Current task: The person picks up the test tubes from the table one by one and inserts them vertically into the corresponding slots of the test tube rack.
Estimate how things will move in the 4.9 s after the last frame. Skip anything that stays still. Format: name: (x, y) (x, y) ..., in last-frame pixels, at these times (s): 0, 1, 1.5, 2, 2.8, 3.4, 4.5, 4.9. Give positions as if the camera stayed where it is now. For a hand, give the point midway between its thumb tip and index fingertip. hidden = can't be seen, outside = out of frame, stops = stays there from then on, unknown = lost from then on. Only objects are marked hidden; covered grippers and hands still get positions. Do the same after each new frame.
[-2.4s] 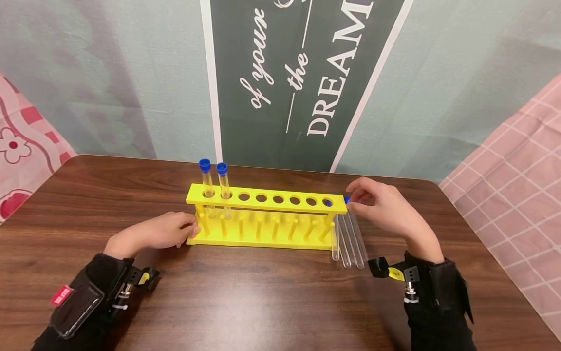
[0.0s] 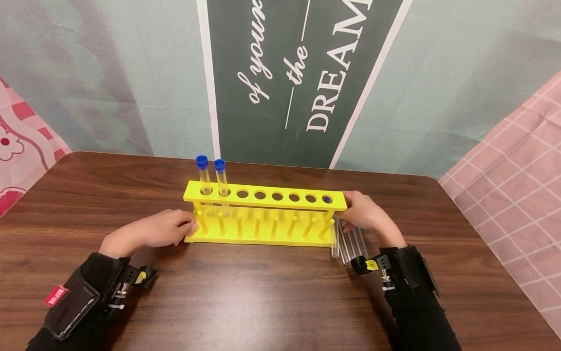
clear test tube with blue cap: (334, 231) (333, 231) (336, 232) (339, 230) (350, 218) (350, 215) (347, 211) (335, 213)
right hand: (339, 211) (340, 215) (340, 215) (342, 213) (355, 203) (356, 199) (354, 196) (343, 204)

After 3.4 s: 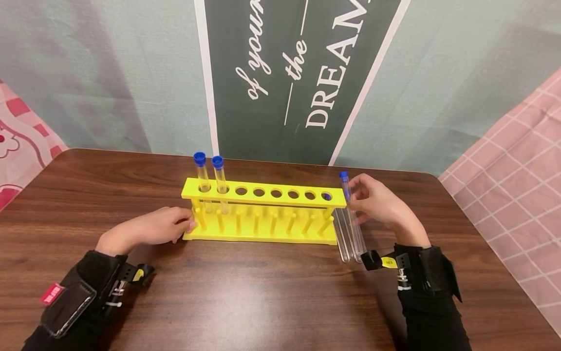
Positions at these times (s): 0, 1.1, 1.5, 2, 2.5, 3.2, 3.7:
clear test tube with blue cap: (350, 213) (347, 208) (335, 211) (318, 217) (306, 222) (298, 225) (291, 221)
right hand: (355, 196) (354, 194) (342, 201) (324, 210) (310, 216) (303, 222) (296, 217)

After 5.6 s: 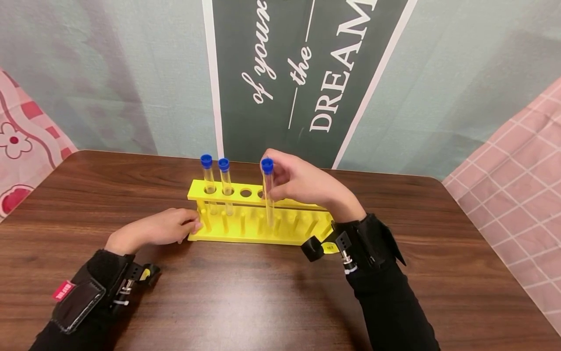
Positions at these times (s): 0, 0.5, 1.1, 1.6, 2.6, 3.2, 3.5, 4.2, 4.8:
clear test tube with blue cap: (268, 194) (268, 187) (257, 172) (249, 156) (250, 168) (249, 181) (248, 184) (248, 187) (245, 189)
right hand: (273, 187) (274, 179) (261, 163) (254, 148) (252, 162) (252, 175) (252, 179) (251, 182) (251, 184)

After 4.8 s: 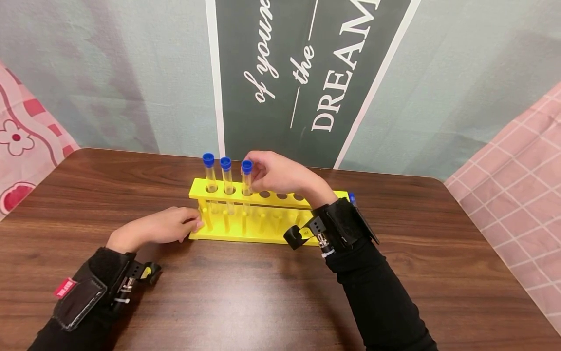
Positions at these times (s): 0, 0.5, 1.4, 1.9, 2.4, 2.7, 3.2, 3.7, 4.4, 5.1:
right hand: (253, 183) (258, 185) (279, 197) (293, 200) (310, 199) (323, 197) (344, 191) (362, 192) (368, 193) (366, 204)

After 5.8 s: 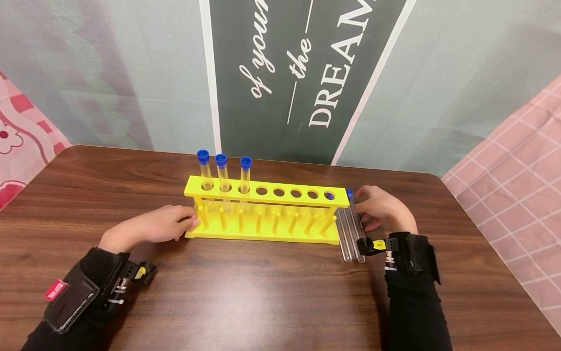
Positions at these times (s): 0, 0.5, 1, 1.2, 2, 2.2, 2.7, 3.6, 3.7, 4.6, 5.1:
clear test tube with blue cap: (358, 221) (357, 222) (358, 222) (358, 223) (359, 222) (359, 222) (360, 219) (364, 209) (363, 208) (355, 210) (347, 211)
right hand: (360, 205) (359, 208) (360, 210) (361, 210) (362, 211) (363, 211) (364, 210) (369, 200) (370, 199) (363, 198) (355, 199)

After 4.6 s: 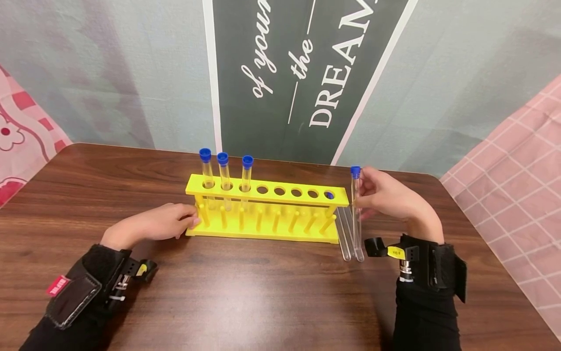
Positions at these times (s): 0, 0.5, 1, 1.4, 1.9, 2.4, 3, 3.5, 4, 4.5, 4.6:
clear test tube with blue cap: (357, 208) (349, 208) (338, 209) (328, 212) (322, 214) (317, 216) (312, 217) (308, 218) (299, 211) (292, 205) (292, 204)
right hand: (362, 198) (355, 199) (347, 203) (334, 207) (328, 212) (323, 214) (317, 215) (312, 217) (303, 210) (296, 201) (295, 199)

